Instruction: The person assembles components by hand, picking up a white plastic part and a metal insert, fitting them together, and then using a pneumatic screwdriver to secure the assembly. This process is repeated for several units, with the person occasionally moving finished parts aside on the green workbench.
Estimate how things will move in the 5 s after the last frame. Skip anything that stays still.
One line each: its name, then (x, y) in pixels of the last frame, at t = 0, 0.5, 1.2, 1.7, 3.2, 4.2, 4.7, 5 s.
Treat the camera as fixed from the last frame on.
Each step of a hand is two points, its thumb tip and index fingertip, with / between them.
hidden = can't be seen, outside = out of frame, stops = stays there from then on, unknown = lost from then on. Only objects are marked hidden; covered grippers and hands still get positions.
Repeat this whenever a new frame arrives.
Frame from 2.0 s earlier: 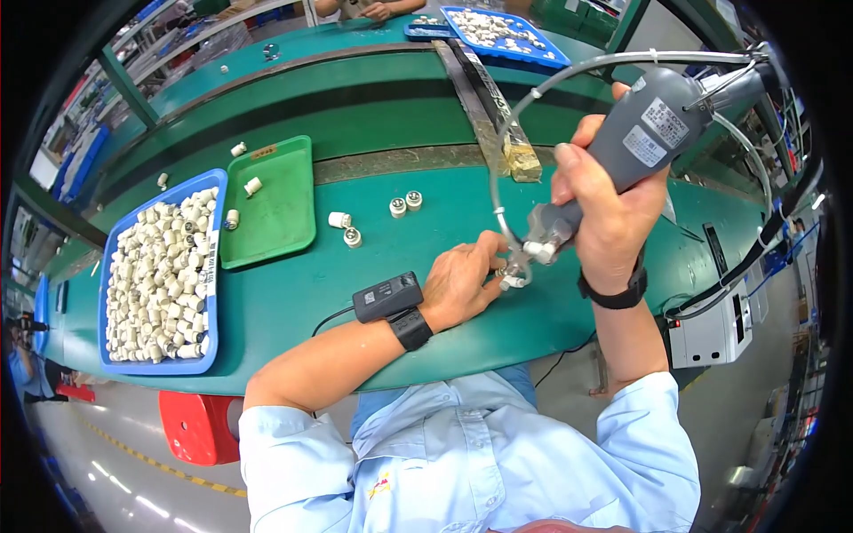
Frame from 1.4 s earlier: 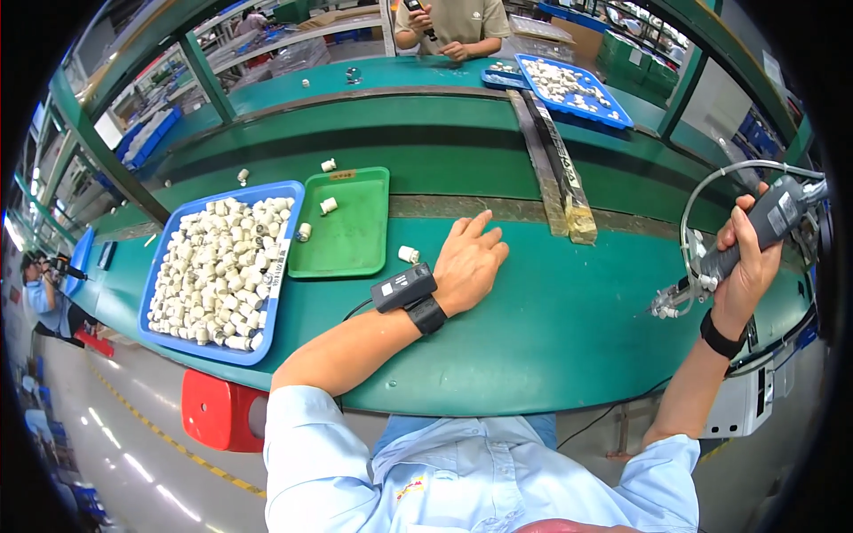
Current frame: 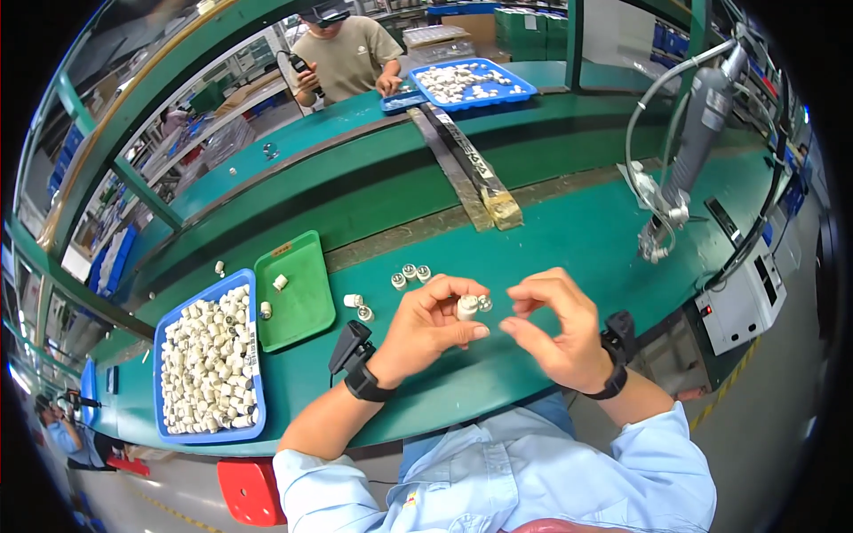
grey pneumatic screwdriver: (696, 144) (696, 144) (696, 144) (696, 144) (696, 144) (696, 144) (696, 144) (660, 165)
white socket with metal insert: (469, 306) (495, 328) (499, 334) (500, 336) (504, 347) (519, 340) (504, 323) (506, 322)
left hand: (476, 321)/(481, 289) (501, 345)/(501, 314) (496, 351)/(495, 336) (496, 346)/(493, 334) (504, 360)/(497, 339) (513, 352)/(512, 344) (500, 334)/(498, 332) (505, 333)/(501, 330)
right hand: (510, 325)/(517, 298) (511, 337)/(512, 322) (516, 333)/(510, 330) (515, 349)/(515, 338) (525, 352)/(516, 343) (528, 344)/(528, 329) (717, 141)/(699, 112) (667, 133)/(645, 94)

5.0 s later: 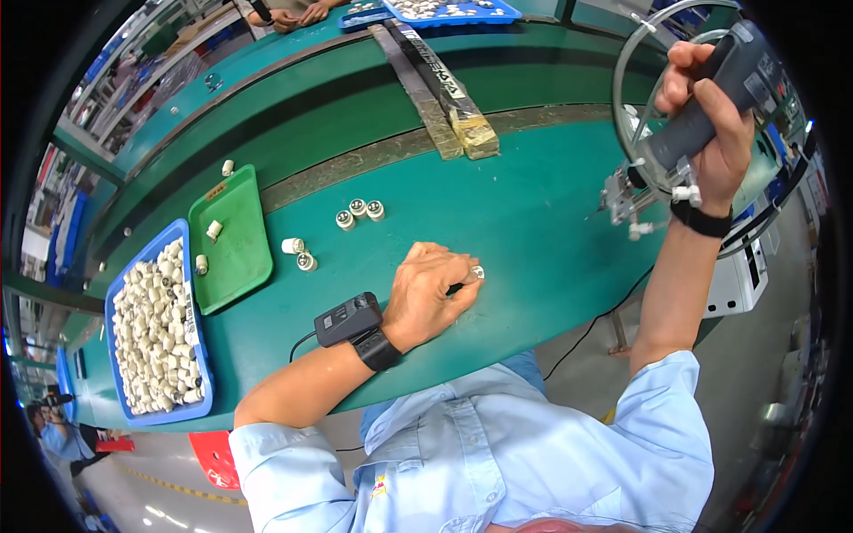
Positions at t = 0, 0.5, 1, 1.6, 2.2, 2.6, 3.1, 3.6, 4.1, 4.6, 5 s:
grey pneumatic screwdriver: (700, 120) (620, 129) (605, 131) (584, 123) (591, 119) (579, 121) (608, 107) (709, 117) (706, 112) (741, 102) (741, 102)
white socket with metal insert: (476, 273) (474, 272) (474, 272) (475, 271) (473, 272) (473, 274) (470, 270) (386, 201) stops
white socket with metal insert: (228, 168) (228, 168) (228, 168) (228, 168) (228, 168) (228, 168) (228, 168) (228, 168) (310, 127) (422, 169) (496, 311)
left hand: (473, 284)/(469, 281) (475, 284)/(461, 285) (475, 284)/(462, 285) (475, 283)/(464, 273) (477, 282)/(461, 252) (476, 282)/(462, 253) (471, 277)/(466, 246) (376, 191)/(383, 169) (304, 140)/(316, 124) (404, 184)/(416, 162) (470, 300)/(473, 254)
right hand: (711, 86)/(684, 34) (564, 113)/(586, 33) (543, 121)/(565, 38) (522, 115)/(548, 32) (527, 105)/(556, 26) (503, 130)/(534, 34) (561, 97)/(576, 20) (688, 85)/(695, 48) (690, 93)/(694, 54) (693, 231)/(750, 204) (486, 289)/(483, 264)

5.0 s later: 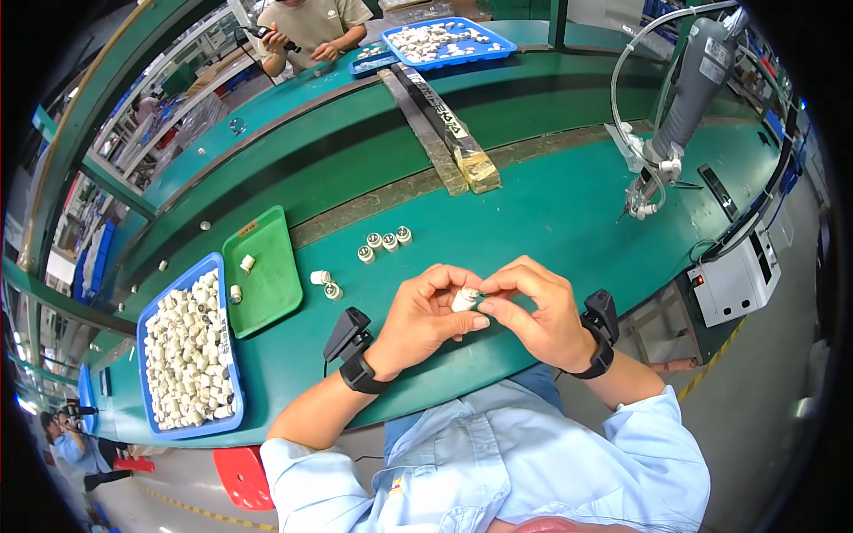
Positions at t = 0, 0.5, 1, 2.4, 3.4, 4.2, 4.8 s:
grey pneumatic screwdriver: (688, 104) (688, 104) (688, 104) (688, 104) (688, 104) (546, 151) (516, 162)
white socket with metal insert: (465, 300) (483, 304) (496, 312) (487, 320) (478, 290) (472, 291) (471, 291)
left hand: (479, 318)/(480, 278) (483, 316)/(485, 291) (494, 327)/(493, 316) (497, 337)/(492, 317) (474, 304)/(475, 299) (478, 304)/(471, 304) (476, 305)/(469, 306)
right hand: (491, 307)/(487, 285) (505, 304)/(499, 304) (510, 309)/(503, 306) (513, 332)/(505, 325) (730, 126)/(739, 107) (528, 129)/(540, 71) (494, 148)/(509, 82)

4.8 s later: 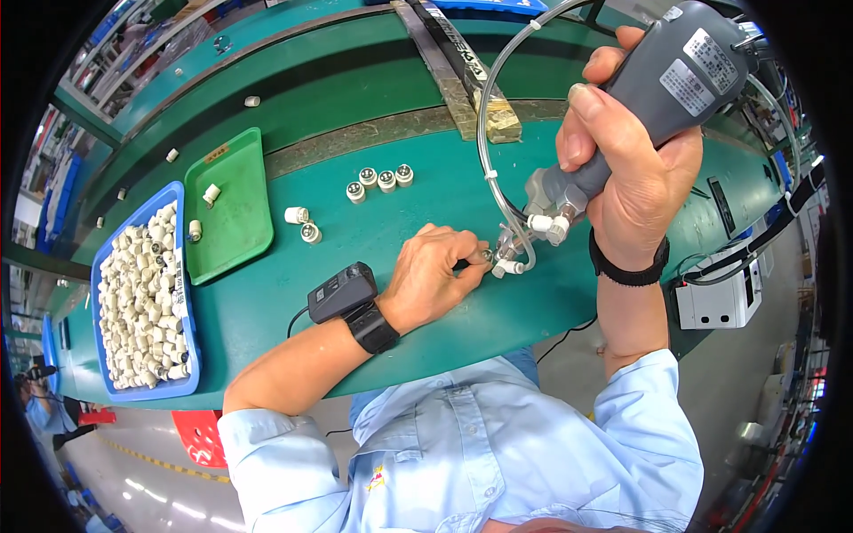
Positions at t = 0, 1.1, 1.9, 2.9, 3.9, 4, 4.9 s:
grey pneumatic screwdriver: (633, 123) (633, 115) (596, 109) (729, 148) (723, 153) (719, 147) (711, 136)
white socket with metal insert: (485, 255) (479, 259) hidden (396, 185) (396, 185) (396, 185) hidden
white socket with metal insert: (252, 101) (252, 101) (252, 101) hidden hidden hidden (726, 125)
left hand: (478, 268)/(471, 268) (483, 266)/(472, 228) (476, 264)/(473, 226) (352, 79)/(333, 65) (234, 120)/(233, 107) (231, 116)/(231, 103) (589, 149)/(586, 84)
right hand: (590, 95)/(613, 30) (590, 78)/(614, 18) (517, 131)/(539, 31) (728, 129)/(735, 92) (711, 135)/(723, 100) (708, 132)/(720, 95) (682, 142)/(692, 78)

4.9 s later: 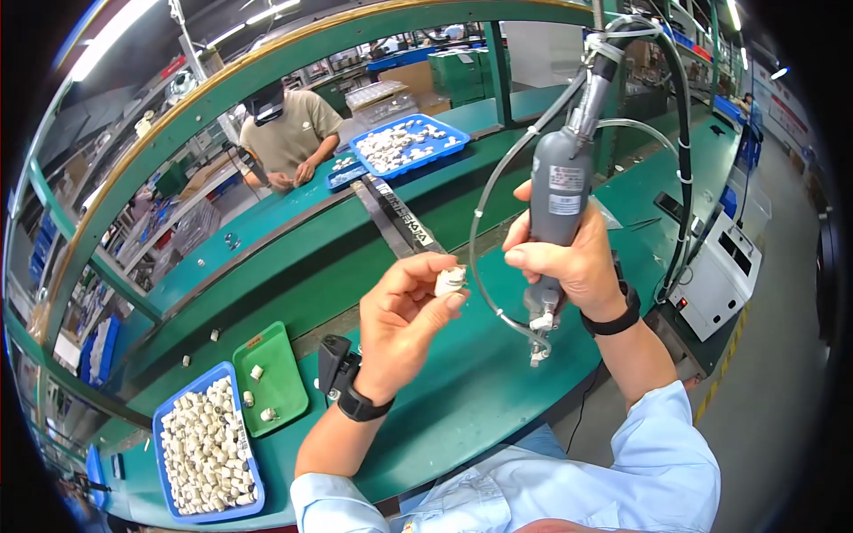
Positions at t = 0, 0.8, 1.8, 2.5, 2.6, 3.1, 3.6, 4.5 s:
grey pneumatic screwdriver: (556, 220) (549, 229) (535, 220) (526, 216) (524, 218) (532, 220) (531, 223) (539, 227)
white socket with metal insert: (449, 281) (505, 296) (500, 294) (504, 290) (503, 290) (495, 295) (495, 295) (500, 303)
left hand: (458, 299)/(444, 257) (499, 311)/(488, 277) (478, 305)/(471, 285) (476, 306)/(469, 289) (475, 307)/(467, 290) (473, 309)/(454, 282) (479, 311)/(465, 288) (493, 324)/(478, 298)
right hand: (517, 255)/(519, 189) (512, 280)/(511, 216) (502, 278)/(497, 216) (492, 277)/(487, 214) (491, 279)/(486, 215) (492, 288)/(490, 219) (493, 285)/(489, 229) (506, 292)/(496, 242)

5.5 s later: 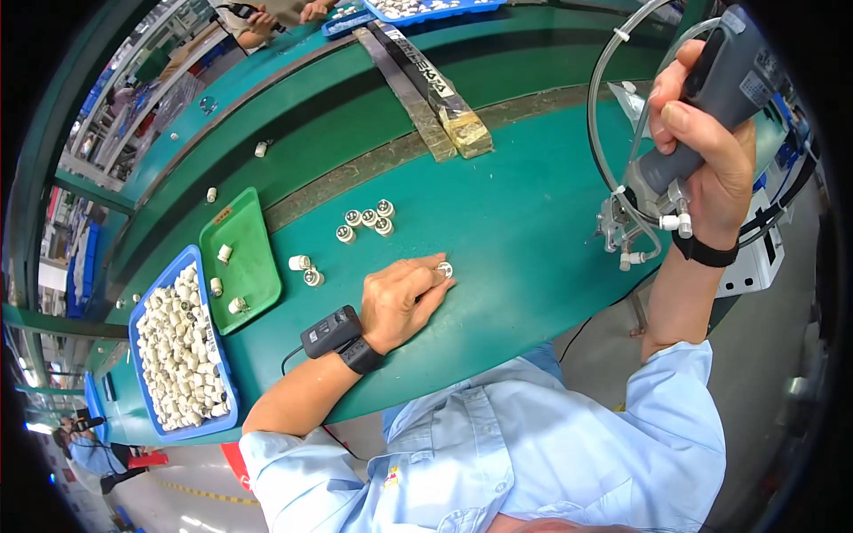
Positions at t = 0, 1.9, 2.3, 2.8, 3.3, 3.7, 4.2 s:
grey pneumatic screwdriver: (704, 123) (545, 123) (539, 125) (533, 134) (599, 115) (685, 88) (737, 92)
left hand: (446, 284)/(439, 281) (457, 281)/(454, 260) (457, 283)/(455, 262) (454, 283)/(452, 264) (456, 281)/(454, 262) (451, 278)/(451, 262) (460, 285)/(454, 255)
right hand: (680, 112)/(665, 47) (471, 110)/(460, 45) (470, 105)/(460, 43) (457, 127)/(448, 58) (572, 41)/(547, 5) unknown

